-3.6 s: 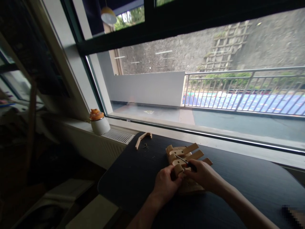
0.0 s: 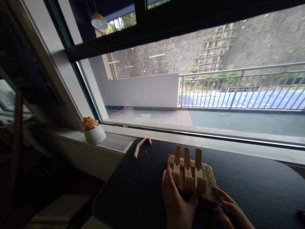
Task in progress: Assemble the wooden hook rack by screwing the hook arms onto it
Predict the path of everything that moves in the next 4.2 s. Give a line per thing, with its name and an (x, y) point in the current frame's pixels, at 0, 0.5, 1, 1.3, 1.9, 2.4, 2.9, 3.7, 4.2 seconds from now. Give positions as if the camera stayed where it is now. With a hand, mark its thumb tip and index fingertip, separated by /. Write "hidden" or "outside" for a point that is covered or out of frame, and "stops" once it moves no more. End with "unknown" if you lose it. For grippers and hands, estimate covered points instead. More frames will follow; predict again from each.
black-handled screwdriver: hidden hidden (224, 206) (223, 206) (224, 210) (224, 209) (233, 209) (228, 188) (207, 167)
left hand: (187, 188)/(169, 168) (186, 190)/(170, 168) (185, 189)/(170, 167) (179, 191)/(166, 170) (199, 191)/(207, 180) (204, 189)/(210, 186) (161, 192)/(160, 177) (165, 172)/(167, 165) (170, 178)/(168, 166)

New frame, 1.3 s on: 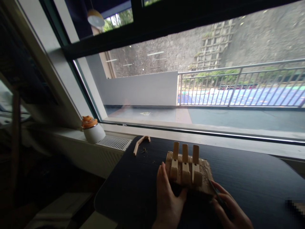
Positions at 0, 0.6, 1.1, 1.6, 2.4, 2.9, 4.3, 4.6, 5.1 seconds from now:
black-handled screwdriver: (219, 198) (219, 201) (219, 200) (228, 200) (224, 181) (203, 161) (190, 175) stops
left hand: (177, 185)/(164, 165) (196, 184)/(203, 173) (200, 182)/(206, 178) (160, 186)/(159, 172) (164, 167)/(166, 161) (168, 173)/(166, 162) (182, 187)/(179, 177) stops
right hand: (212, 201)/(211, 195) (212, 202)/(210, 196) (213, 202)/(210, 197) (219, 202)/(217, 198) (217, 182)/(210, 182) (199, 169)/(198, 167) (189, 179)/(190, 183) (186, 179)/(186, 180) (185, 177)/(185, 178)

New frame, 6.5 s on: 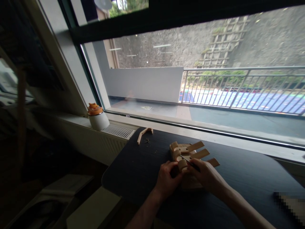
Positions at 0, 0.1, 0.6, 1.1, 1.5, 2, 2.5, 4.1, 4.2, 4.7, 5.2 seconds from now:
wooden hook rack: (189, 162) (189, 161) (191, 166) (192, 165) (192, 166) (192, 165) (195, 165) (195, 168) stops
black-handled screwdriver: (192, 164) (191, 164) (205, 162) (205, 163) (205, 163) (205, 163) (209, 163) hidden (201, 164) (196, 157) (202, 154)
left hand: (183, 173)/(182, 166) (183, 174)/(181, 165) (183, 182)/(187, 177) (203, 200)/(194, 174) (205, 194)/(193, 168) (205, 192)/(192, 167) (200, 183)/(197, 167) (190, 168)/(192, 168) (190, 168)/(191, 168) (189, 166)/(188, 168) (191, 168)/(191, 168)
right hand: (188, 164)/(189, 169) (187, 164)/(189, 169) (201, 163)/(198, 160) (204, 164)/(198, 164) (204, 165)/(199, 167) (206, 163)/(200, 166) (208, 165)/(205, 167) unknown

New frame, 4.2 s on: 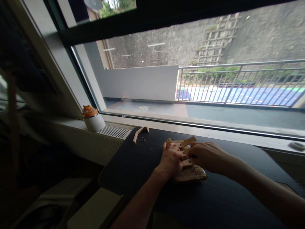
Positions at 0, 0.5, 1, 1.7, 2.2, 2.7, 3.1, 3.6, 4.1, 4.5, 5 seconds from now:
black-handled screwdriver: (192, 157) (187, 151) (192, 148) (186, 145) (185, 146) (184, 147) (184, 147) (185, 147) (183, 147) (183, 146) (186, 147)
right hand: (194, 158)/(193, 162) (188, 151)/(186, 151) (193, 151)/(192, 155) (184, 144)/(179, 141) (184, 143)/(177, 138) (184, 143)/(180, 140) (186, 141)/(180, 137) (188, 141)/(180, 138) (183, 141)/(177, 138) (183, 142)/(178, 138) (185, 140)/(180, 139)

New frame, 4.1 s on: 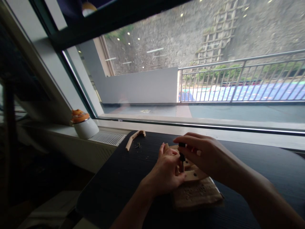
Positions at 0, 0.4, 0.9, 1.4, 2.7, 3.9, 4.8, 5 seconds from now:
black-handled screwdriver: (182, 156) (182, 155) (185, 156) (182, 155) (183, 156) (185, 159) stops
left hand: (186, 175)/(185, 170) (186, 175)/(186, 170) (186, 175)/(184, 172) (186, 176)/(187, 171) (174, 165)/(182, 168) (182, 197)/(168, 170) (178, 180)/(174, 168) (178, 178)/(176, 166)
right hand: (182, 148)/(173, 143) (182, 149)/(175, 143) (185, 146)/(178, 144) (181, 148)/(175, 143) (182, 147)/(177, 141) (182, 149)/(176, 143) (186, 153)/(180, 146) (186, 153)/(180, 146)

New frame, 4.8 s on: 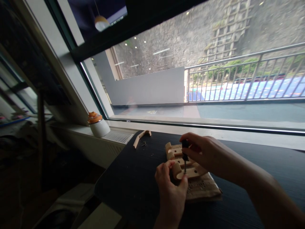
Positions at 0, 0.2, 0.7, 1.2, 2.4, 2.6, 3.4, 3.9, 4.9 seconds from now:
left hand: (180, 174)/(175, 163) (180, 173)/(177, 162) (182, 171)/(182, 158) (182, 172)/(184, 161) stops

